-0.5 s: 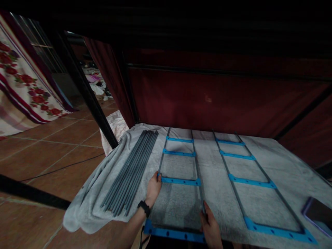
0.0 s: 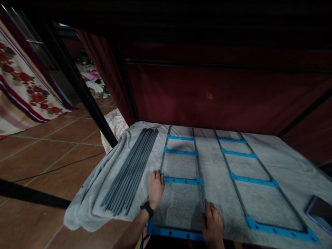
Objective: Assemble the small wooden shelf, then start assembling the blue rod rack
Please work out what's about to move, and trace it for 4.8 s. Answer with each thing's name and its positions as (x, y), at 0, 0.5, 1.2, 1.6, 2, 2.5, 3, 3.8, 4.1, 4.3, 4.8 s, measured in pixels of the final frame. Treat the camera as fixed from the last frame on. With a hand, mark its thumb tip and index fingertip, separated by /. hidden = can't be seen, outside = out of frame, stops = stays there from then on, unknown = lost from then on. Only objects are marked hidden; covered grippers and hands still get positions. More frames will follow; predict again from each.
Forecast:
gray metal rod: hidden hidden hidden hidden hidden hidden hidden hidden (141, 168) (148, 164) (203, 166)
left hand: (161, 176)/(160, 171) (162, 177)/(163, 170) (171, 148)/(169, 142) (175, 141)/(172, 136) (173, 141)/(172, 137) (167, 161)/(167, 155) (157, 189)/(159, 177) (138, 184)/(142, 179) (140, 181)/(142, 178) (149, 179)/(151, 177) (168, 173)/(170, 172)
right hand: (204, 215)/(205, 201) (202, 216)/(206, 201) (196, 187)/(199, 176) (196, 189)/(198, 176) (196, 188)/(198, 175) (196, 187)/(199, 175) (197, 186)/(198, 175) (195, 186)/(197, 175) (195, 186)/(198, 175) (196, 185)/(198, 174) (203, 159)/(205, 164)

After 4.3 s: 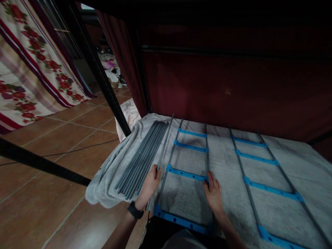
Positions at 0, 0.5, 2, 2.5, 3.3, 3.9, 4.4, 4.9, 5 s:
gray metal rod: (161, 158) (218, 166) (240, 114) (236, 106) (225, 111) (243, 90) stops
gray metal rod: hidden hidden hidden hidden hidden hidden (157, 154) (161, 156) (166, 164)
left hand: (159, 171)/(161, 169) (178, 168)/(180, 167) (166, 161)/(166, 155) (166, 161)/(166, 154) (167, 163)/(168, 155) (166, 163)/(168, 156) (158, 163)/(159, 156) (163, 162)/(163, 160) (167, 170)/(167, 167)
right hand: (205, 183)/(208, 173) (217, 159)/(219, 165) (222, 126)/(225, 135) (218, 124)/(222, 132) (216, 122)/(218, 129) (206, 185)/(210, 175) stops

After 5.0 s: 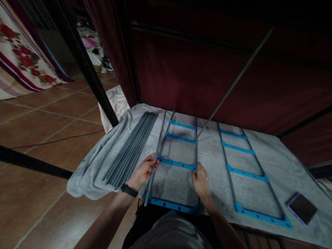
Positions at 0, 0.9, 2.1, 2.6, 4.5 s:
gray metal rod: (157, 155) (193, 150) (262, 125) (250, 104) (212, 88)
left hand: (157, 161)/(157, 158) (168, 183)/(167, 178) (156, 154)/(156, 148) (156, 154)/(156, 148) (153, 157)/(162, 150)
right hand: (194, 173)/(198, 164) (194, 176)/(194, 167) (239, 127)/(243, 126) (219, 117)/(221, 115) (204, 103)/(203, 106)

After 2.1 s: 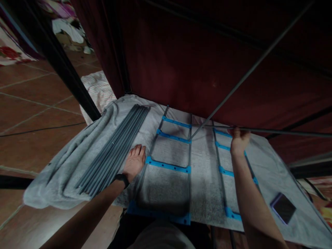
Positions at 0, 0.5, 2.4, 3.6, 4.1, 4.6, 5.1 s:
gray metal rod: (267, 131) (256, 106) (214, 83) (220, 73) (226, 76) stops
left hand: (145, 154)/(146, 147) (145, 155)/(146, 147) (141, 158)/(152, 150) (143, 157)/(151, 148) (143, 156)/(149, 149) (143, 156)/(148, 150) unknown
right hand: (238, 129)/(242, 128) (217, 117)/(219, 115) (201, 100)/(201, 104) (197, 105)/(197, 106) (190, 181)/(190, 173) (187, 189)/(189, 177) (187, 188)/(188, 177)

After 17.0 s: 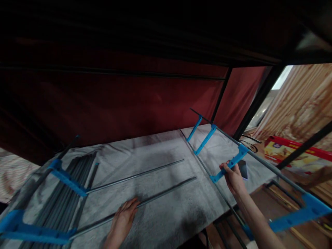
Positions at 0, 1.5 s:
ladder-like rack side frame with blue crossbars: (229, 165) (237, 212)
right hand: (224, 164)/(228, 164) (230, 212)/(232, 211)

